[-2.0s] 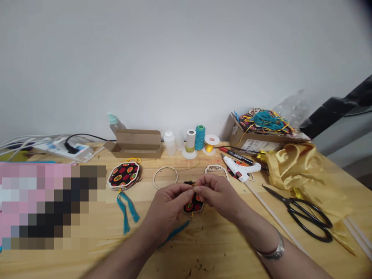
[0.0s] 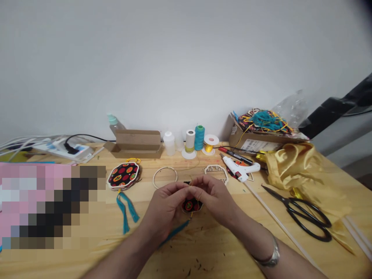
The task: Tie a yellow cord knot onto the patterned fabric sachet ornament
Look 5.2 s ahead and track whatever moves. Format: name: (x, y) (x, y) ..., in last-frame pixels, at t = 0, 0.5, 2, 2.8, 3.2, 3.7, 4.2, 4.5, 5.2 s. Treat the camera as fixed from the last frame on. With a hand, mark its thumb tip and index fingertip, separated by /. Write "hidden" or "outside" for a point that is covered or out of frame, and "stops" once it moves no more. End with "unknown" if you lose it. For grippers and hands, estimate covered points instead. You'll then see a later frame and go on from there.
thin yellow cord: (189, 187) (194, 186) (196, 183) (197, 184) (194, 186) (194, 187) (192, 186) (189, 185) (187, 188)
left hand: (195, 189)/(195, 191) (196, 189)/(197, 191) (189, 189)/(192, 195) (200, 201)/(201, 196) (196, 190)/(199, 188) (195, 191)/(200, 194) (193, 188)/(195, 191) (191, 184)/(192, 188) (188, 185)/(188, 186)
right hand: (191, 186)/(192, 187) (195, 185)/(197, 191) (205, 177)/(205, 183) (196, 183)/(202, 190) (196, 186)/(199, 192) (195, 188)/(197, 192) (196, 186)/(193, 189) (197, 187)/(197, 195) (186, 213)/(189, 215)

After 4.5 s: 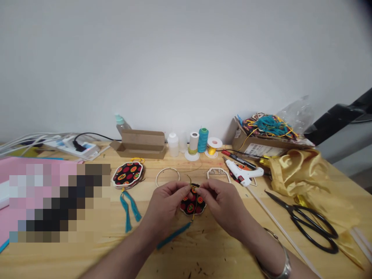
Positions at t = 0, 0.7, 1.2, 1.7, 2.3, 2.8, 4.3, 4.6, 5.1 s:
left hand: (194, 186)/(195, 189) (191, 187)/(190, 188) (199, 194)/(202, 196) (199, 193)/(204, 196) (199, 194)/(201, 198) (195, 189)/(197, 191) (201, 194)/(203, 196) (200, 194)/(202, 197) (196, 189)/(197, 192)
right hand: (200, 189)/(200, 198) (188, 214)/(191, 216) (196, 188)/(196, 192) (199, 186)/(201, 193) (198, 192)/(200, 195) (206, 183)/(206, 189) (199, 191)/(201, 195) (198, 192)/(201, 195) (200, 190)/(196, 190)

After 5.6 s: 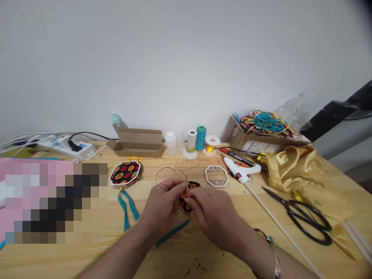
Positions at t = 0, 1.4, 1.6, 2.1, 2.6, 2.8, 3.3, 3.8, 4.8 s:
thin yellow cord: (187, 188) (195, 186) (195, 186) (196, 186) (195, 186) (194, 184) (199, 185) (196, 185) (194, 189)
left hand: (189, 183)/(189, 185) (197, 191)/(200, 194) (197, 190)/(201, 194) (196, 190)/(199, 195) (197, 191)/(200, 195) (193, 186)/(196, 188) (198, 199)/(204, 206) (197, 193)/(199, 190) (197, 193)/(200, 198)
right hand: (191, 201)/(190, 204) (195, 185)/(199, 190) (195, 184)/(200, 190) (196, 180)/(200, 191) (197, 188)/(199, 193) (200, 183)/(202, 189) (202, 180)/(204, 185) (197, 184)/(202, 191) (195, 190)/(197, 192)

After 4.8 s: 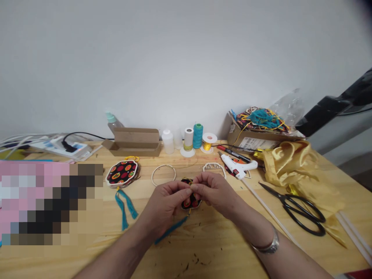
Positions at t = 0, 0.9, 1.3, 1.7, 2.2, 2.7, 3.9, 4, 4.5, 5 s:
thin yellow cord: (191, 186) (185, 185) (183, 187) (187, 182) (190, 183) (193, 182) (195, 183) (197, 184) (194, 182) (192, 184)
left hand: (194, 190)/(196, 195) (188, 181)/(187, 183) (185, 181)/(184, 183) (190, 183)/(191, 185) (193, 187)/(195, 191) (193, 186)/(196, 191) (191, 189)/(195, 196) (195, 194)/(201, 202) (196, 193)/(199, 191) (194, 188)/(198, 190)
right hand: (192, 187)/(194, 189) (191, 192)/(190, 198) (186, 209)/(184, 212) (190, 181)/(191, 184) (192, 183)/(194, 189) (193, 181)/(197, 188) (201, 175)/(201, 181) (200, 176)/(200, 181) (193, 179)/(199, 186) (192, 184)/(195, 187)

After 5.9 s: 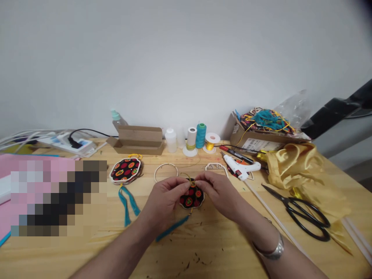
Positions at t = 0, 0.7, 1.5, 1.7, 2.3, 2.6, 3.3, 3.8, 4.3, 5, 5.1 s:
thin yellow cord: (192, 181) (185, 188) (193, 182) (194, 181) (194, 182) (193, 183) (197, 181) (196, 181) stops
left hand: (193, 182)/(193, 185) (188, 179)/(187, 182) (196, 186)/(199, 190) (197, 185)/(199, 188) (197, 186)/(200, 190) (196, 186)/(200, 190) (193, 187)/(198, 191) (197, 195)/(202, 199) (195, 187)/(194, 179) (195, 189)/(198, 188) (194, 189)/(198, 190)
right hand: (198, 181)/(196, 188) (191, 210)/(187, 214) (194, 181)/(196, 188) (196, 180)/(198, 187) (195, 178)/(197, 188) (193, 183)/(195, 186) (203, 175)/(203, 181) (195, 177)/(200, 186) (195, 182)/(198, 189) stops

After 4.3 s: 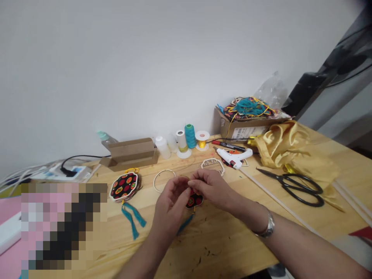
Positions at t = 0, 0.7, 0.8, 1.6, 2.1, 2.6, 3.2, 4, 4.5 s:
thin yellow cord: (189, 184) (189, 184) (189, 183) (187, 184) (187, 185) (186, 184) (181, 190) (187, 184) (189, 185)
left hand: (190, 187)/(189, 180) (191, 189)/(194, 188) (190, 189)/(194, 190) (191, 188)/(193, 189) (191, 188)/(194, 189) (189, 187)/(191, 188) (183, 183)/(184, 186) (190, 188)/(194, 188) (191, 188)/(195, 189)
right hand: (191, 182)/(194, 188) (190, 183)/(193, 188) (190, 183)/(193, 188) (189, 184)/(192, 187) (188, 184)/(192, 187) (189, 183)/(190, 188) (187, 197)/(190, 199) (188, 184)/(189, 186) (191, 182)/(193, 189)

